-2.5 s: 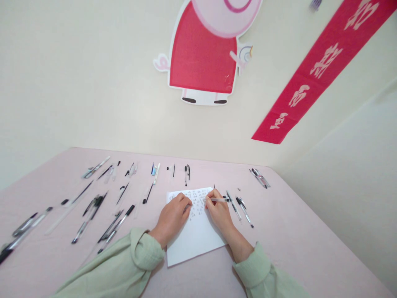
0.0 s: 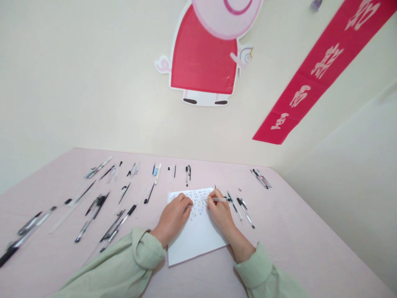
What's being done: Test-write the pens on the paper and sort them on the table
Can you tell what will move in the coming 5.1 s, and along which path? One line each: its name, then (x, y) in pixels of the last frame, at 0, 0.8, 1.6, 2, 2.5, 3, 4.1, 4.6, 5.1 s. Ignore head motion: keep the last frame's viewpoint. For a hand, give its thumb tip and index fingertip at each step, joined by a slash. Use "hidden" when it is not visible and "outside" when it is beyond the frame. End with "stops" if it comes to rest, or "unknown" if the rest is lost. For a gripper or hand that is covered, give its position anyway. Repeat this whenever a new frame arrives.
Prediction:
clear gel pen: (218, 199) (215, 200) (207, 202) (204, 202) stops
left hand: (189, 207)/(193, 208) (187, 205)/(192, 202) (191, 208)/(194, 208) (194, 208)/(196, 209) (194, 206)/(194, 209) (197, 211)/(194, 216) (195, 209)/(193, 215) (196, 209)/(194, 214) (197, 210)/(200, 210)
right hand: (210, 199)/(210, 201) (207, 196)/(205, 199) (201, 199)/(203, 204) (207, 195)/(201, 199) (221, 187)/(212, 193) (219, 188)/(213, 193) (219, 190)/(216, 198) (219, 187)/(208, 195) (212, 191)/(207, 197)

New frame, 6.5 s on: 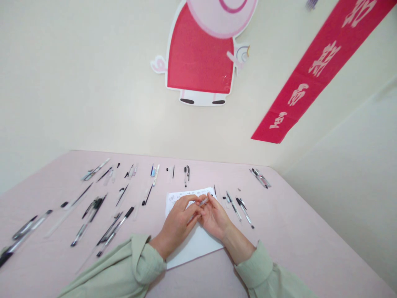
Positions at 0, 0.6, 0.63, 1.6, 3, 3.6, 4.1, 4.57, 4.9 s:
clear gel pen: (202, 203) (203, 203) (203, 203) (196, 195) (260, 178) stops
white paper with writing: (194, 227) (194, 227) (194, 227) (194, 227) (194, 227) (194, 227) (194, 226) (183, 223) (185, 224)
left hand: (197, 214)/(202, 214) (197, 213)/(203, 213) (197, 213)/(203, 213) (185, 198)/(188, 196) (190, 200)/(191, 201) (200, 227)/(203, 207) (199, 227)/(203, 208) stops
right hand: (207, 193)/(202, 200) (206, 193)/(202, 200) (207, 193)/(202, 200) (211, 198)/(207, 196) (262, 187)/(263, 188) (265, 186)/(264, 189) (227, 219)/(222, 216) (219, 225)/(213, 225) (229, 213)/(225, 213)

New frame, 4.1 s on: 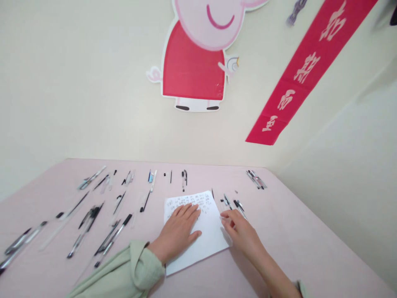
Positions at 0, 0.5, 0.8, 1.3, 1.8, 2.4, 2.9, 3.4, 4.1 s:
white paper with writing: (193, 230) (182, 228) stops
clear pen barrel: hidden hidden hidden hidden hidden (190, 207) (186, 206) (179, 198) (184, 205)
thin black ink refill: (213, 194) (213, 194) (213, 194) (213, 194) (213, 194) (213, 194) (211, 198) (192, 202) (190, 209)
left hand: (198, 232)/(201, 212) (198, 232)/(200, 215) (197, 232)/(200, 215) (196, 229)/(200, 216) (195, 228)/(200, 216) (187, 200)/(188, 209) (187, 200)/(188, 206) (185, 199)/(189, 202) (183, 198)/(187, 202)
right hand: (225, 222)/(220, 218) (218, 228)/(211, 229) (227, 215)/(223, 215) (221, 204)/(222, 206) (218, 205)/(221, 208) (205, 206)/(205, 210) (221, 207)/(219, 208) (201, 215)/(202, 216) (198, 218)/(197, 219)

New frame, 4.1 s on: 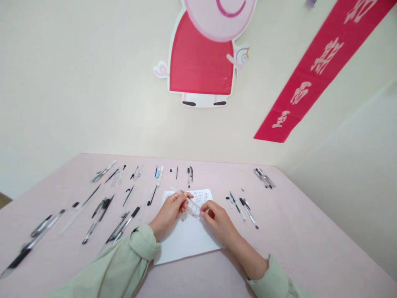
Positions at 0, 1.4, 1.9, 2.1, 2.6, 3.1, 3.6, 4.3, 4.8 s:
clear pen barrel: (190, 200) (179, 193) (187, 201) (185, 199) stops
thin black ink refill: (195, 204) (202, 195) (189, 202) (186, 199) stops
small black pen end cap: (228, 198) (228, 198) (228, 198) (228, 198) (228, 198) (228, 197) (230, 197) (207, 200) (205, 202)
left hand: (188, 194)/(193, 197) (184, 191)/(189, 191) (196, 200)/(202, 202) (192, 198)/(198, 198) (196, 201)/(202, 204) (193, 199)/(200, 200) stops
right hand: (203, 214)/(202, 215) (218, 199)/(213, 199) (206, 206)/(204, 202) (208, 206)/(208, 204) (206, 207)/(207, 211) (226, 198)/(222, 197) (230, 197)/(226, 197) (206, 205)/(206, 202) (204, 205)/(206, 204)

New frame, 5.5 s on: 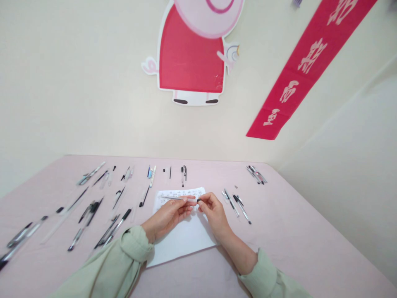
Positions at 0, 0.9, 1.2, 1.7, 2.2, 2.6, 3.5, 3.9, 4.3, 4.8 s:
right hand: (199, 202)/(201, 202) (199, 204)/(198, 206) (200, 202)/(201, 213) (201, 201)/(200, 212) (198, 206)/(201, 211) (198, 204)/(200, 213) (199, 205)/(201, 214) (199, 205)/(201, 214) (199, 205)/(200, 214) (201, 203)/(202, 211)

